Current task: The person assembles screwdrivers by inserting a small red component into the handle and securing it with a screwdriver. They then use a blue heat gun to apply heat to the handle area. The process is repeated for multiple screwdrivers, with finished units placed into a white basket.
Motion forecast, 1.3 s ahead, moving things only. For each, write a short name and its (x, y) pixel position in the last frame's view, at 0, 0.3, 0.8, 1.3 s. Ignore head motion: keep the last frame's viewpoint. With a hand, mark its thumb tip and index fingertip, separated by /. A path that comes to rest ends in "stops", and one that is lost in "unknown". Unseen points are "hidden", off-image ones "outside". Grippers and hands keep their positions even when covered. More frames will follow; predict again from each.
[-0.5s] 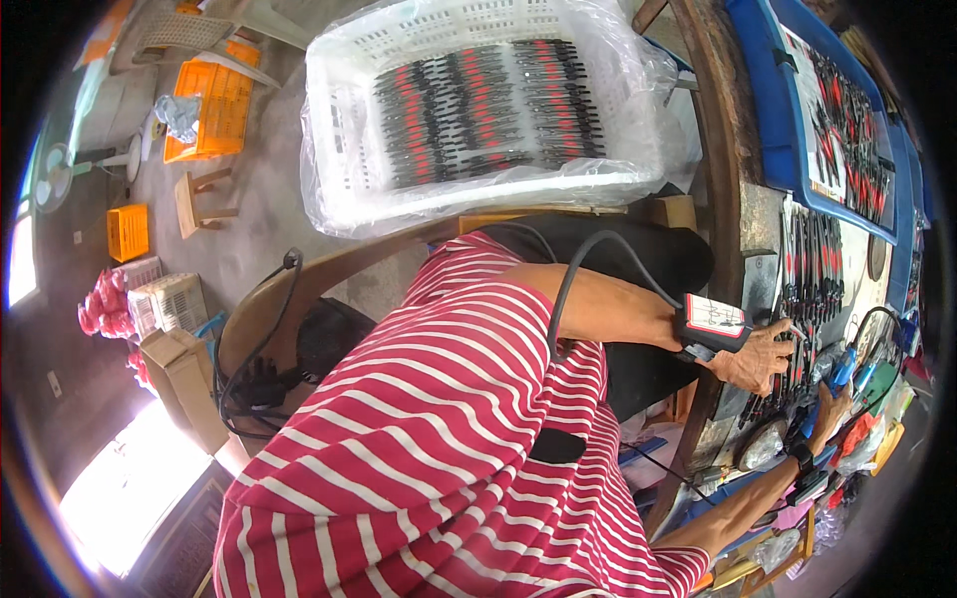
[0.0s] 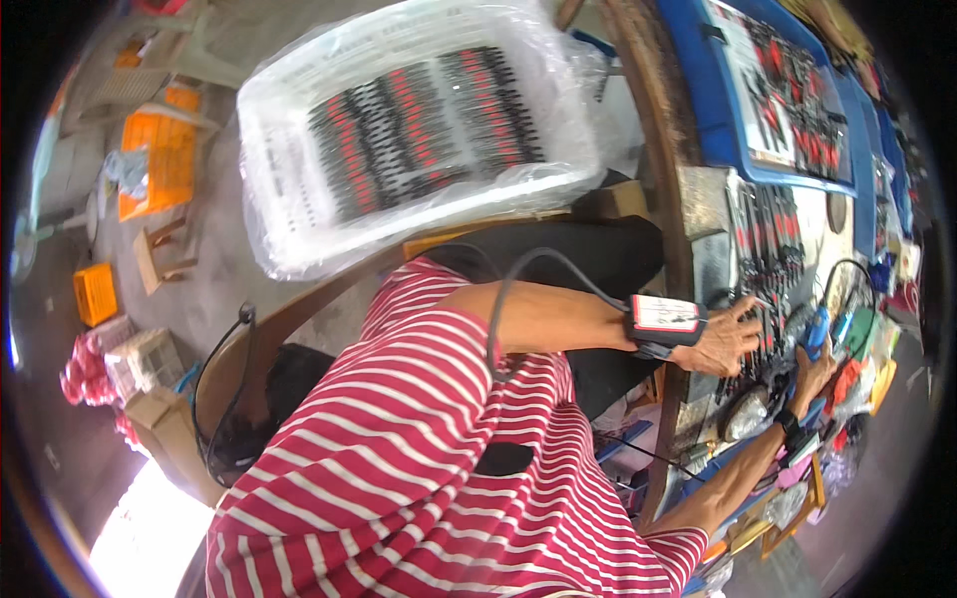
left hand: (724, 365)/(715, 362) (701, 367)/(713, 360) (716, 355)/(722, 353) (722, 353)/(725, 350)
right hand: (802, 350)/(827, 331) (797, 352)/(823, 334) (797, 351)/(819, 338) (809, 350)/(804, 327)

